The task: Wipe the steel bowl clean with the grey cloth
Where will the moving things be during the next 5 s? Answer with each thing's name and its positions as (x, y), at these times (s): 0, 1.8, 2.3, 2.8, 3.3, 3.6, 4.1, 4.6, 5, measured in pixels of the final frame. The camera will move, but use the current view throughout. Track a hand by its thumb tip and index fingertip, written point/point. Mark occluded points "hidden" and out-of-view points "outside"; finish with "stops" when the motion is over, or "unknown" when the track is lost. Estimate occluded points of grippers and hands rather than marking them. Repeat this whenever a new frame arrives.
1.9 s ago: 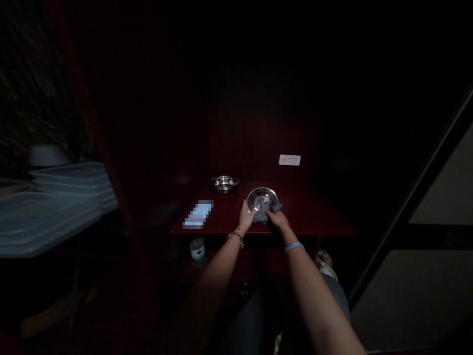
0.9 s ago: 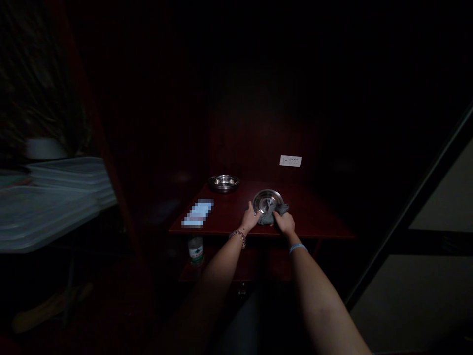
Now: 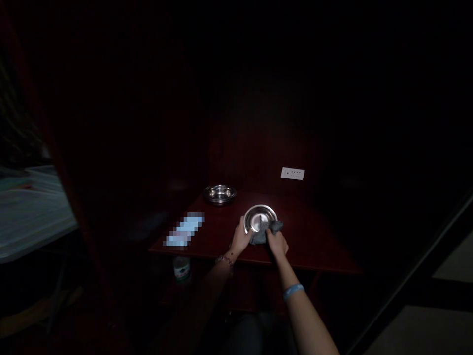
round steel bowl: (260, 221) (254, 225) (254, 223) (254, 224) (253, 223) (254, 224) (253, 224) (251, 226) (253, 228)
grey cloth: (265, 233) (258, 238) (258, 236) (258, 238) (258, 237) (258, 238) (260, 236) (268, 221) (251, 238)
right hand: (268, 230)/(269, 236) (261, 234)/(258, 238) (260, 234)/(258, 238) (260, 234)/(258, 239) (258, 233)/(258, 236) (260, 234)/(258, 237) (263, 231)/(262, 232) (267, 222)/(267, 210) (258, 246)/(248, 230)

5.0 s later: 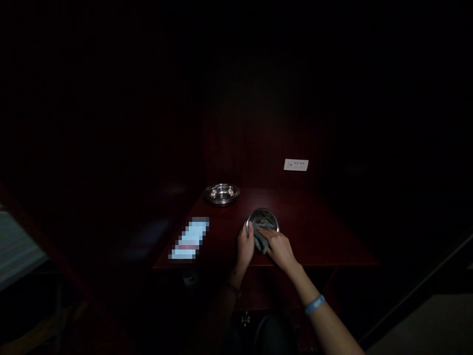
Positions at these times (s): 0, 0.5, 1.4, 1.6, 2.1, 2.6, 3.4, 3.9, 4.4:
round steel bowl: (262, 227) (266, 231) (266, 233) (264, 229) (249, 220) (253, 223) (256, 226) stops
grey cloth: (262, 238) (267, 237) (299, 229) (314, 228) (290, 222) (281, 233) (276, 231) (272, 231) (269, 230)
left hand: (251, 224)/(255, 224) (254, 225)/(257, 223) (253, 225)/(257, 223) (249, 224)/(251, 220) (233, 225)/(232, 221) (238, 225)/(234, 220) (242, 224)/(243, 219) stops
right hand: (270, 246)/(257, 230) (275, 251)/(263, 232) (312, 228)/(304, 225) (323, 226)/(316, 223) (296, 226)/(296, 229) (289, 229)/(283, 226) (284, 226)/(277, 223) (278, 232)/(271, 222) (271, 232)/(277, 218)

